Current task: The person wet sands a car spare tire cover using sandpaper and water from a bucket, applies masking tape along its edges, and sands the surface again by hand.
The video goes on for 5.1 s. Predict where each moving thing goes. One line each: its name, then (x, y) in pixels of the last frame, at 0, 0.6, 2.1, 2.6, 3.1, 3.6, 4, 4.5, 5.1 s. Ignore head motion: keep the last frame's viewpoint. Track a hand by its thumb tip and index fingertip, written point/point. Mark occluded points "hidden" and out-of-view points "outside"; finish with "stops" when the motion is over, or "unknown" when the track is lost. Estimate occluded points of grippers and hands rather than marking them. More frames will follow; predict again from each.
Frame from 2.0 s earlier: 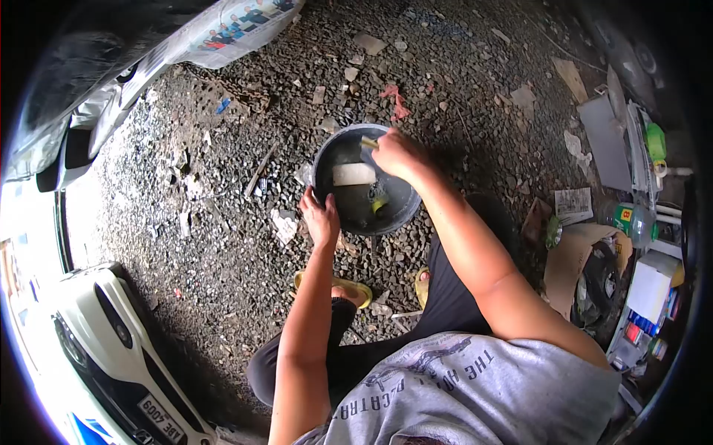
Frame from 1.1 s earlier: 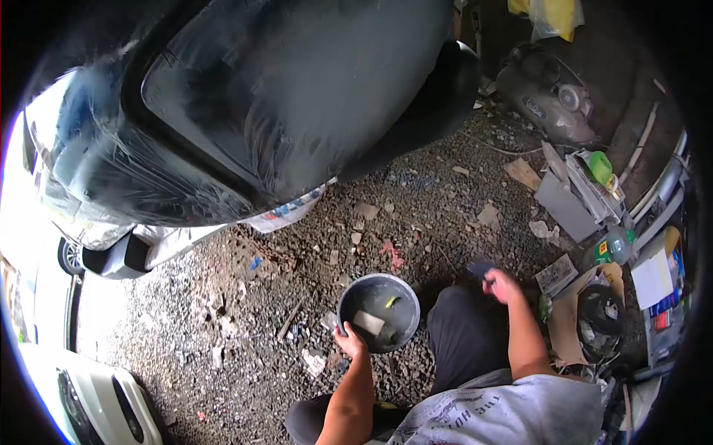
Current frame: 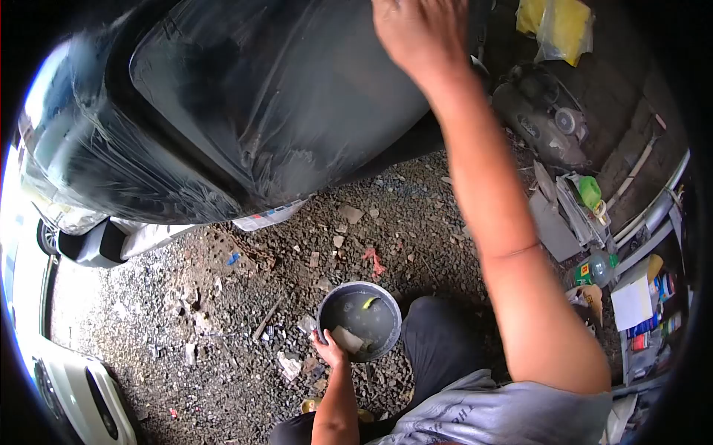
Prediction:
right hand: outside (262, 167)/(261, 102) outside outside outside outside outside outside (114, 105)/(102, 83)

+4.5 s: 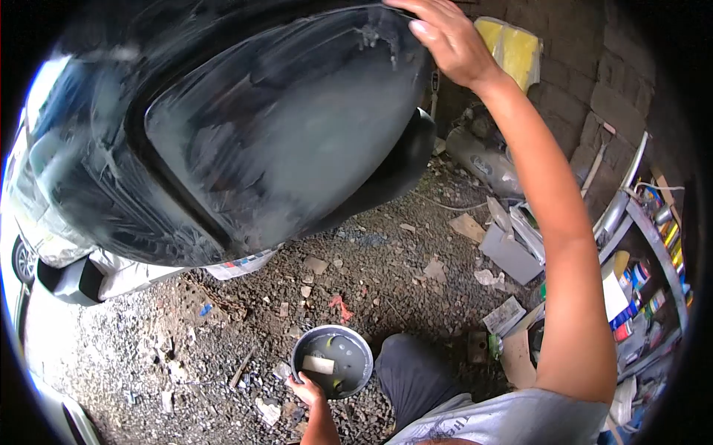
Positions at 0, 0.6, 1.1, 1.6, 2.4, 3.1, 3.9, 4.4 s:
right hand: (413, 22)/outside (144, 151)/(131, 128) (241, 223)/(205, 208) (218, 209)/(179, 179) (275, 246)/(237, 224) (320, 123)/(367, 84) (338, 144)/(380, 108) (363, 122)/(408, 90)

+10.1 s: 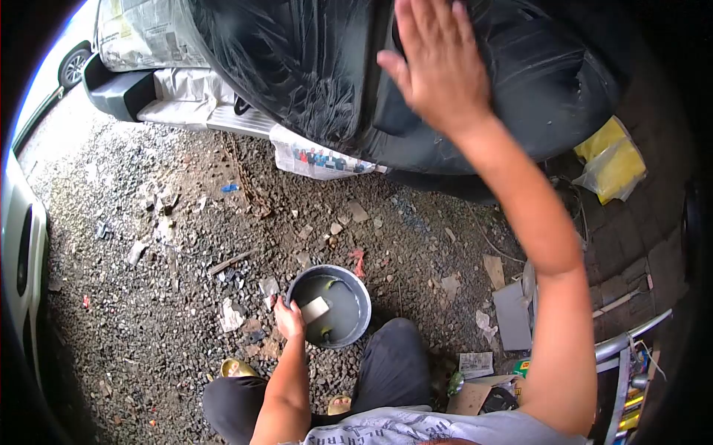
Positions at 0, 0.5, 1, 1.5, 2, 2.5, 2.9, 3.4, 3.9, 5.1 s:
gray plastic bucket: (329, 306) (329, 306) (329, 306) (329, 306) (329, 306) (329, 308) (329, 308) (330, 308) (328, 306) (364, 303)
dark sandpaper wrapped around a yellow sponge: hidden hidden (337, 299) (312, 311) (340, 288) (327, 296) (336, 299) (334, 296) (330, 313) (329, 318)
left hand: (293, 301)/(279, 297) (292, 300)/(278, 296) (297, 280)/(279, 275) (328, 272)/(321, 265) (330, 280)/(339, 285) (323, 302)/(326, 283) (340, 300)/(342, 295) (338, 296)/(330, 290) (330, 320)/(322, 303) (322, 328)/(315, 323)
right hand: (382, 68)/(399, 8) (433, 121)/(463, 77) (339, 301)/(336, 291) (317, 304)/(317, 299) (345, 284)/(345, 280) (352, 292)/(363, 281) (356, 294)/(366, 285) (359, 293)/(366, 285) (353, 290)/(366, 282) (418, 232)/(396, 218)

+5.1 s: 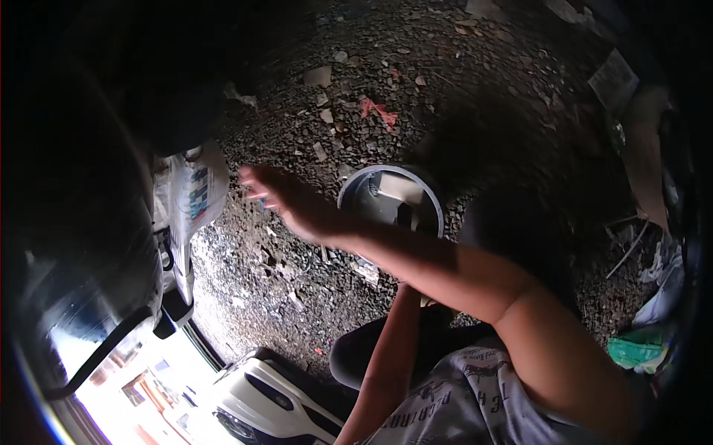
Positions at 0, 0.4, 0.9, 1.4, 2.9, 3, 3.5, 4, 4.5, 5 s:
dark sandpaper wrapped around a yellow sponge: (405, 216) (407, 221) (408, 221) hidden (410, 222) (410, 222) (410, 226) (404, 225) (398, 224) (410, 230)
left hand: (406, 239)/(400, 233) (409, 241)/(400, 235) (406, 238)/(396, 231) (410, 236)/(398, 228) (405, 230)/(395, 220) (406, 230)/(395, 221) (411, 228)/(395, 223) (418, 240)/(402, 229) (410, 234)/(390, 223) (430, 246)/(411, 228)
right hand: (249, 173)/(247, 164) (139, 178)/(142, 153) (136, 162)/(141, 140) (121, 71)/(130, 69) unknown

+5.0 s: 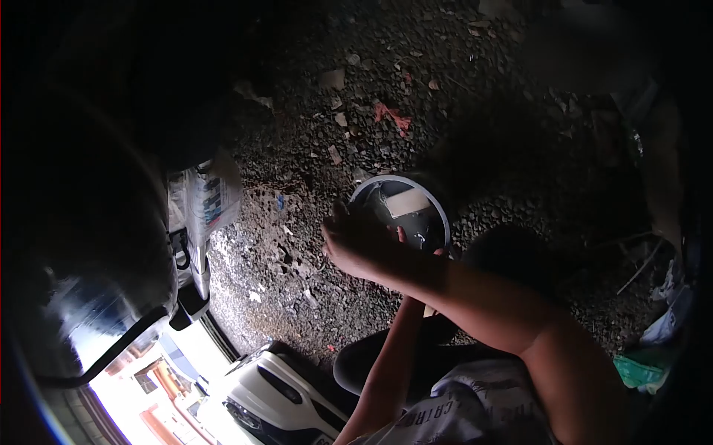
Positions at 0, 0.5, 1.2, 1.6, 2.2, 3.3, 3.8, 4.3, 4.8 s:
left hand: (438, 255)/(419, 236) (436, 297)/(410, 274) outside outside outside outside/(566, 386) unknown
right hand: (328, 245)/(339, 229) (467, 250)/(477, 231) outside outside outside unknown

